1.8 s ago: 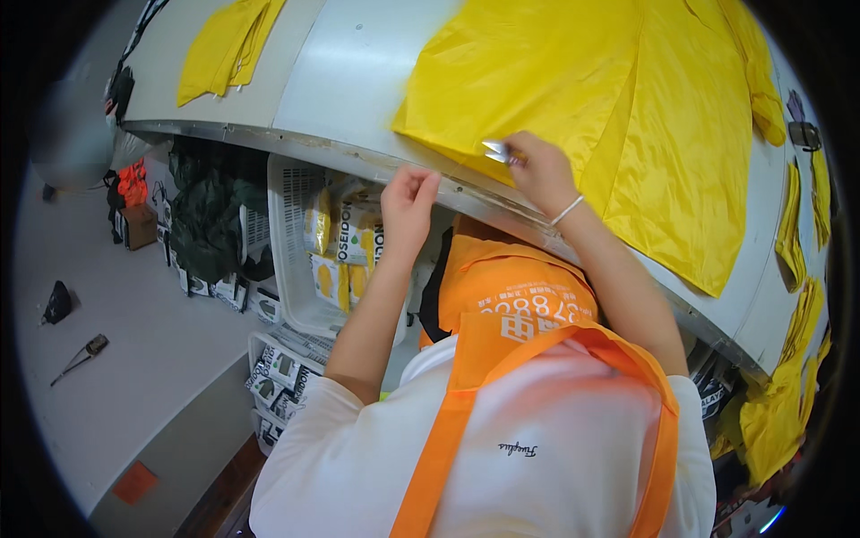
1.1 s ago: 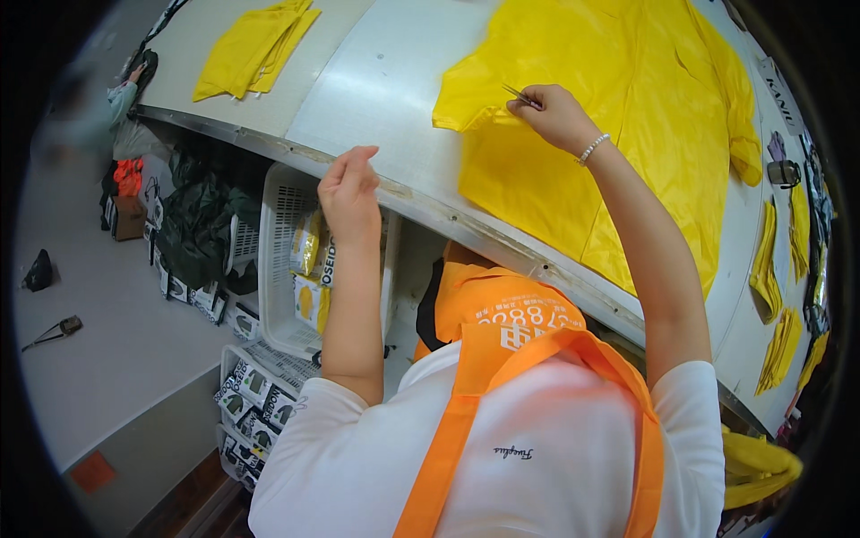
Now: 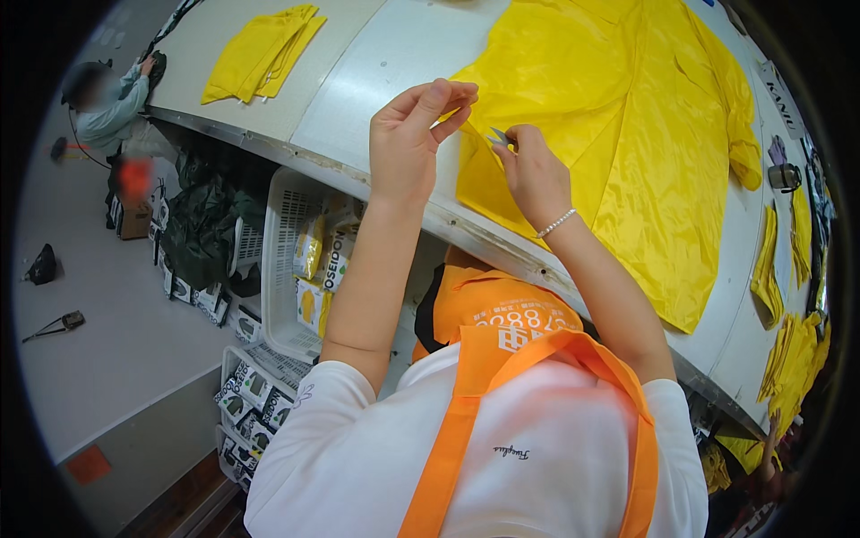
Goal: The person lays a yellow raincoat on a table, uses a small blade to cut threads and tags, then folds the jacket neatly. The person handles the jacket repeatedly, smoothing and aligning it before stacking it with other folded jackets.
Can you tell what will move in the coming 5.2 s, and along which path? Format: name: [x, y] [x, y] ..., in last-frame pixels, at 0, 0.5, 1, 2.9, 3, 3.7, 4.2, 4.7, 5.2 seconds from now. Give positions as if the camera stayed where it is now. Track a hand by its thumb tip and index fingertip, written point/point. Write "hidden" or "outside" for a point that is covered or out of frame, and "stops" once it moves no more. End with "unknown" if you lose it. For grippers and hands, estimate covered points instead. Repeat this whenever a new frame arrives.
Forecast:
yellow raincoat: [623, 110] [618, 101] [613, 88] [630, 101] [630, 101] [632, 97] stops
small thread snips: [505, 141] [501, 133] [505, 127] [487, 122] [487, 122] [490, 111] [507, 109] [506, 113] [501, 117]
left hand: [435, 84]/[456, 86] [468, 76]/[488, 76] [504, 65]/[521, 67] [446, 105]/[454, 104] [446, 105]/[455, 105] [464, 113]/[472, 112] [465, 107]/[475, 106] [465, 139]/[476, 137] [442, 100]/[440, 73]
right hand: [496, 150]/[512, 139] [496, 145]/[511, 135] [506, 138]/[520, 134] [478, 128]/[483, 116] [478, 128]/[482, 117] [478, 114]/[481, 107] [477, 109]/[482, 104] [476, 120]/[485, 122] [475, 125]/[485, 126]

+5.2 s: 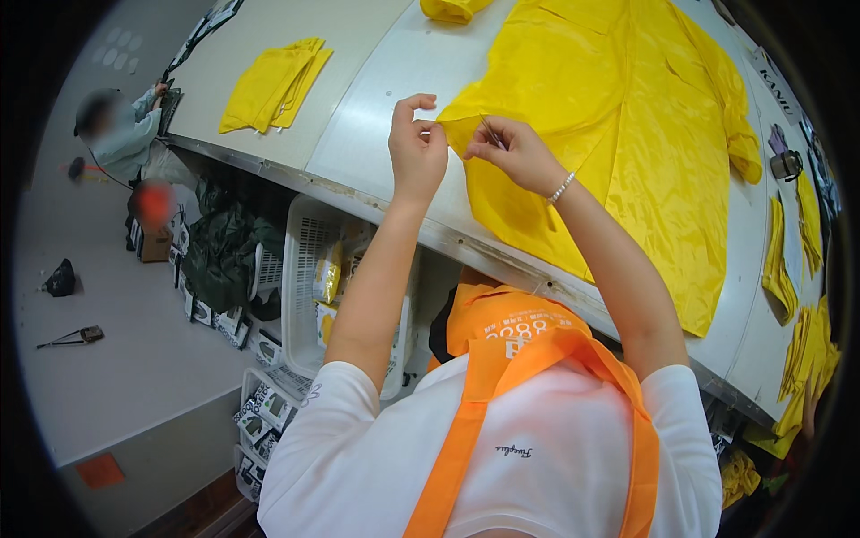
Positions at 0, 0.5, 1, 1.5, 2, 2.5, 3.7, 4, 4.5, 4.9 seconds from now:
yellow raincoat: [618, 104] [622, 103] [620, 110] [623, 111] [623, 111] [627, 105] [628, 129] stops
small thread snips: [494, 137] [509, 119] [491, 157] [470, 144] [471, 145] [525, 127] [603, 242] [605, 233] [600, 212] [586, 212]
left hand: [440, 126]/[436, 101] [468, 140]/[466, 129] [454, 134]/[450, 132] [451, 130]/[446, 128] [451, 131]/[446, 130] [412, 158]/[408, 159] [535, 202]/[540, 205] [542, 204]/[539, 200] [553, 213]/[556, 211] [557, 217]/[559, 218]
right hand: [471, 147]/[480, 148] [482, 127]/[485, 131] [480, 158]/[490, 161] [462, 147]/[469, 151] [466, 149]/[475, 150] [509, 128]/[511, 127] [591, 236]/[591, 236] [582, 227]/[591, 221] [573, 210]/[578, 206] [568, 206]/[570, 206]

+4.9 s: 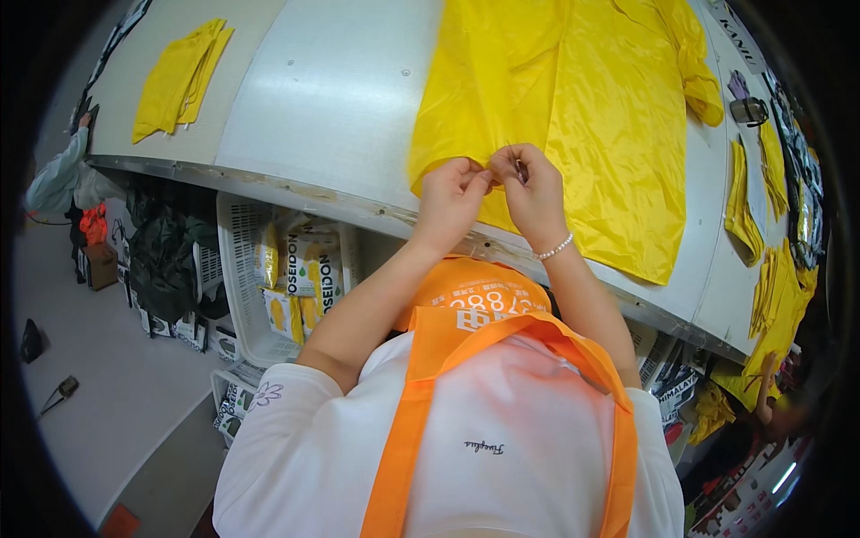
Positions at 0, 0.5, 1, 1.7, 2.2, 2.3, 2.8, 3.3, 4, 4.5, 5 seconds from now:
small thread snips: [519, 165] [511, 164] [531, 171] [559, 150] [507, 153] [507, 152] [539, 161] [613, 155] [531, 161] [504, 151] [528, 143]
left hand: [485, 174]/[488, 174] [486, 166]/[488, 168] [473, 155]/[466, 138] [474, 152]/[459, 130] [476, 148]/[463, 122] [478, 149]/[464, 124] [484, 158]/[468, 130] [452, 139]/[441, 118] [471, 153]/[459, 128] [480, 168]/[481, 162] [479, 153]/[478, 148]
right hand: [496, 162]/[500, 161] [504, 164]/[506, 154] [500, 167]/[509, 158] [526, 141]/[533, 136] [497, 166]/[507, 149] [496, 165]/[507, 149] [499, 164]/[511, 151] [573, 146]/[569, 146] [497, 169]/[507, 154] [482, 154]/[489, 145] [494, 148]/[498, 150]

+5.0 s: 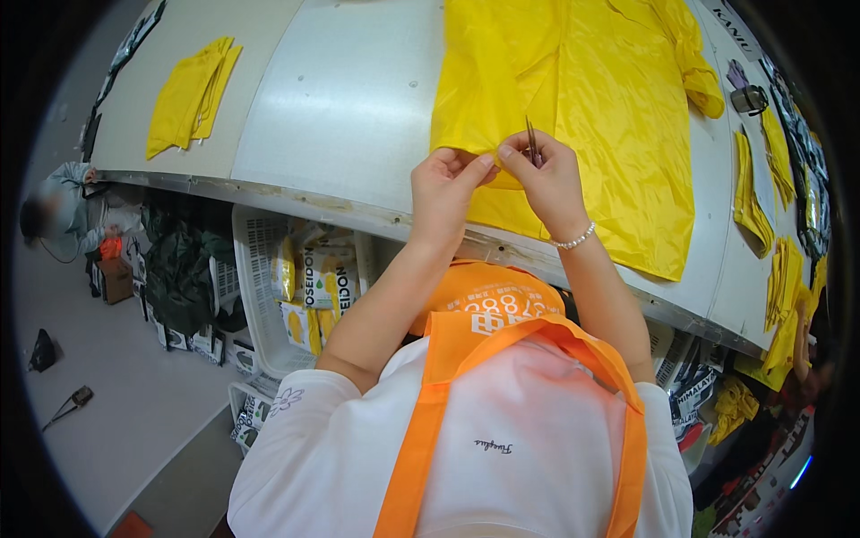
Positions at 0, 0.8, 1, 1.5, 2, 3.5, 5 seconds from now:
small thread snips: [533, 145] [536, 167] [532, 161] [545, 156] [537, 165] [572, 153] [561, 184]
right hand: [502, 152]/[506, 154] [523, 173]/[537, 166] [518, 166]/[531, 159] [527, 164]/[539, 155] [521, 169]/[538, 163] [543, 142]/[548, 143] [549, 195]/[562, 181]

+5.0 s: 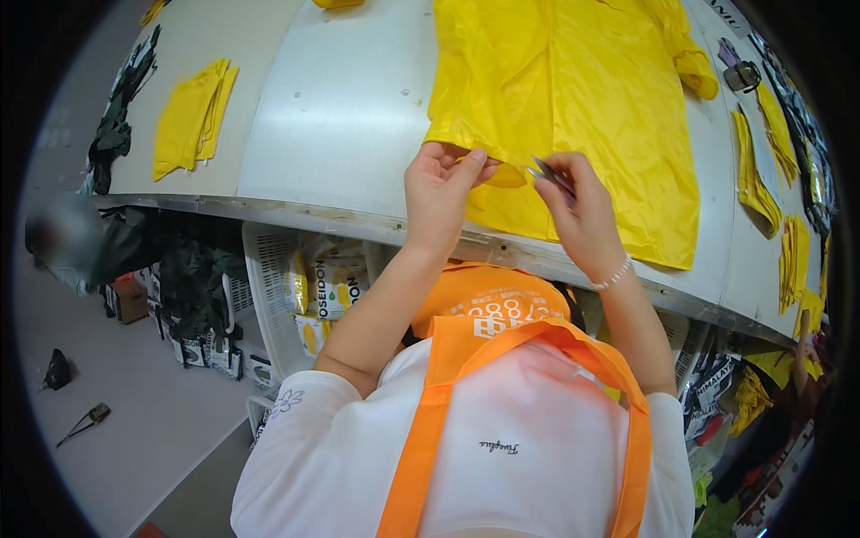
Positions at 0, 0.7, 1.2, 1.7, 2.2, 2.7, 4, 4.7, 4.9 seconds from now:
yellow raincoat: [555, 54] [537, 52] [527, 63] [536, 71] [546, 38] [553, 71] [539, 90] stops
small thread snips: [552, 176] [610, 175] [577, 238] [541, 230] [629, 215] [637, 266] [585, 176] [545, 99] [557, 98]
left hand: [482, 150]/[475, 138] [305, 184]/[324, 170] [476, 204]/[464, 164] [417, 156]/[415, 156] [504, 205]/[508, 195] [523, 238]/[517, 232] [531, 100]/[526, 104] [528, 97]/[527, 103] [525, 151]/[521, 159]
right hand: [541, 188]/[553, 173] [584, 172]/[597, 157] [567, 238]/[574, 212] [536, 233]/[541, 221] [611, 198]/[607, 209] [635, 250]/[625, 253] [580, 176]/[580, 176] [547, 104]/[549, 99] [555, 103]/[559, 98]

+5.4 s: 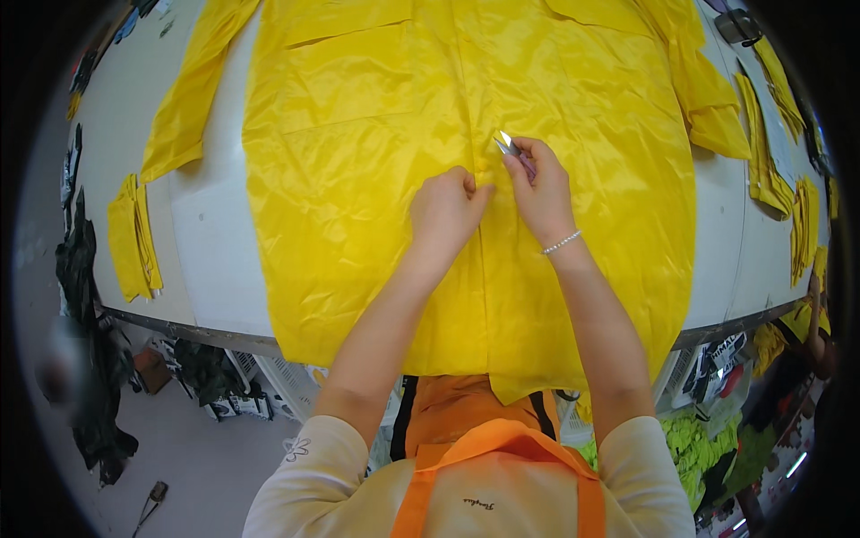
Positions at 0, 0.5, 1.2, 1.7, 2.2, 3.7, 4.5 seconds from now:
small thread snips: [513, 152] [510, 146] [503, 179] [489, 185] [494, 198] [523, 161] [523, 163]
left hand: [482, 185]/[467, 192] [458, 181]/[457, 191] [466, 173]/[465, 184] [463, 172]/[465, 184] [465, 174]/[464, 185] [465, 254]/[452, 246] [461, 138]/[460, 148]
right hand: [508, 157]/[515, 145] [504, 156]/[514, 141] [502, 188]/[507, 174] [493, 193]/[500, 188] [497, 205]/[499, 198] [514, 166]/[520, 154] [516, 171]/[524, 157]

